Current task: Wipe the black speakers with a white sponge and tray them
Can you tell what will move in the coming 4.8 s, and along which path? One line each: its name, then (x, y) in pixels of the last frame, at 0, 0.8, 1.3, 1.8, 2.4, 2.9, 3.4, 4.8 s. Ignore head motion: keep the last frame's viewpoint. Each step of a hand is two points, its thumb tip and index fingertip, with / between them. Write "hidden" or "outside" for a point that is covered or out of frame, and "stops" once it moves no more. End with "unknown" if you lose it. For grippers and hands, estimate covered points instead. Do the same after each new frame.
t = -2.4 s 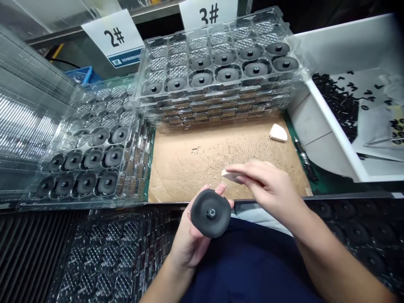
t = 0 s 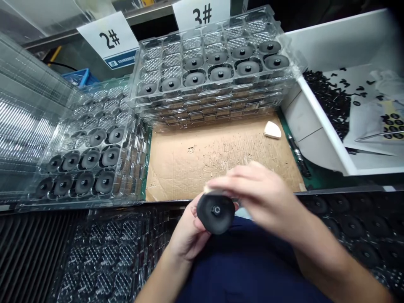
black speaker: (216, 211) (205, 201) (212, 206) (209, 203) (205, 196) (212, 204) (211, 227) (212, 210)
white wedge sponge: (213, 190) (211, 219) (211, 187) (212, 168) (192, 198) (225, 201) (201, 201) (231, 166)
left hand: (207, 223)/(218, 190) (208, 211)/(208, 184) (209, 219)/(215, 181) (202, 210)/(215, 185) (205, 204)/(205, 179) (203, 220)/(211, 182) (212, 214)/(222, 194) (196, 217)/(216, 188)
right hand: (231, 191)/(209, 193) (208, 212)/(193, 207) (230, 201)/(209, 198) (218, 176)/(205, 174) (207, 211)/(188, 204) (234, 206)/(216, 201) (212, 201)/(191, 202) (235, 165)/(230, 161)

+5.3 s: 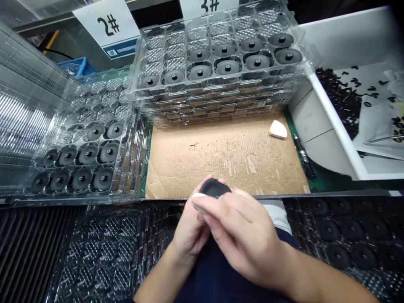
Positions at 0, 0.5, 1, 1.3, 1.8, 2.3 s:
black speaker: (215, 194) (212, 202) (208, 205) (203, 211) (213, 202) (225, 209)
white wedge sponge: (199, 198) (228, 209) (178, 229) (232, 162) (238, 161) (238, 161)
left hand: (211, 206)/(208, 178) (208, 220)/(210, 181) (205, 214)/(221, 192) (183, 218)/(208, 186) (224, 225)/(181, 181) (239, 240)/(199, 179)
right hand: (219, 212)/(202, 197) (234, 212)/(216, 204) (200, 227)/(181, 222) (238, 156)/(233, 151) (240, 184)/(230, 180) (254, 200)/(250, 193)

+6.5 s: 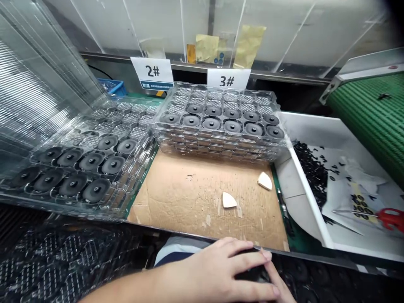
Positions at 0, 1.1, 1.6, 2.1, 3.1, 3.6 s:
black speaker: (252, 273) (172, 220) (193, 227) (216, 234) (206, 248) (201, 256)
white wedge sponge: (229, 200) (164, 218) (172, 253) (242, 195) (180, 242) (208, 227)
left hand: (251, 292)/(291, 297) (169, 230)/(184, 199) unknown

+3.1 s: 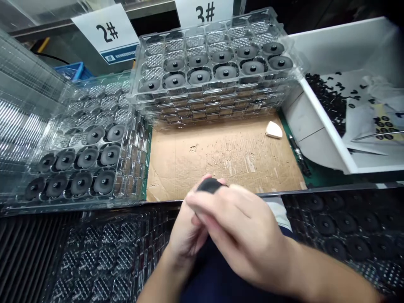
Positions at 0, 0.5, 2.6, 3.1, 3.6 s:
black speaker: (225, 202) (222, 210) hidden (223, 202) hidden
white wedge sponge: (193, 200) (221, 181) (213, 196) (243, 194) (203, 203)
right hand: (217, 212)/(198, 199) (236, 184)/(217, 184) (229, 214)/(209, 201) (251, 205)/(232, 197) (226, 199)/(205, 204)

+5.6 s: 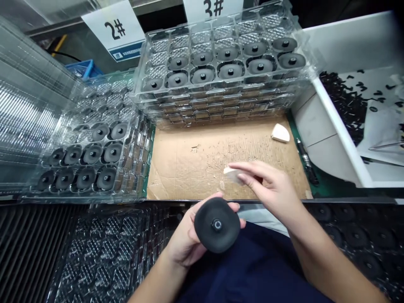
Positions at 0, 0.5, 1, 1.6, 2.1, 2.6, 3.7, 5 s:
black speaker: (217, 225) (207, 212) (198, 201) (201, 202) (214, 204) (221, 215) hidden (215, 203)
white wedge sponge: (234, 175) (194, 232) (225, 176) (205, 223) (217, 187) (223, 183) (194, 211) (222, 185)
right hand: (237, 175)/(225, 169) (226, 237)/(197, 233) (228, 179)/(214, 178) (198, 215)/(186, 213) (231, 202)/(213, 199) (238, 190)/(218, 187) (222, 214)/(198, 214) (231, 200)/(215, 196)

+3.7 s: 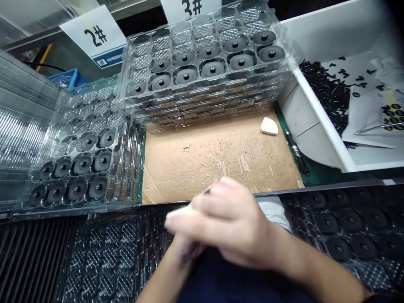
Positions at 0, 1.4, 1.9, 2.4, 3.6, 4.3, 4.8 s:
black speaker: hidden (204, 202) (196, 207) (174, 210) (196, 215) (202, 216) (213, 219)
white wedge sponge: (181, 213) (210, 184) (200, 176) (220, 172) stops
left hand: (196, 209)/(205, 201) (203, 217)/(202, 182) (187, 213)/(205, 191) (153, 207)/(181, 189) (208, 237)/(171, 184) (213, 244)/(180, 183) (217, 240)/(195, 189)
right hand: (204, 214)/(183, 215) (216, 198)/(202, 196) (206, 177)/(189, 181) (224, 176)/(217, 173) (207, 218)/(200, 210) (214, 222)/(213, 217) (230, 234)/(219, 219)

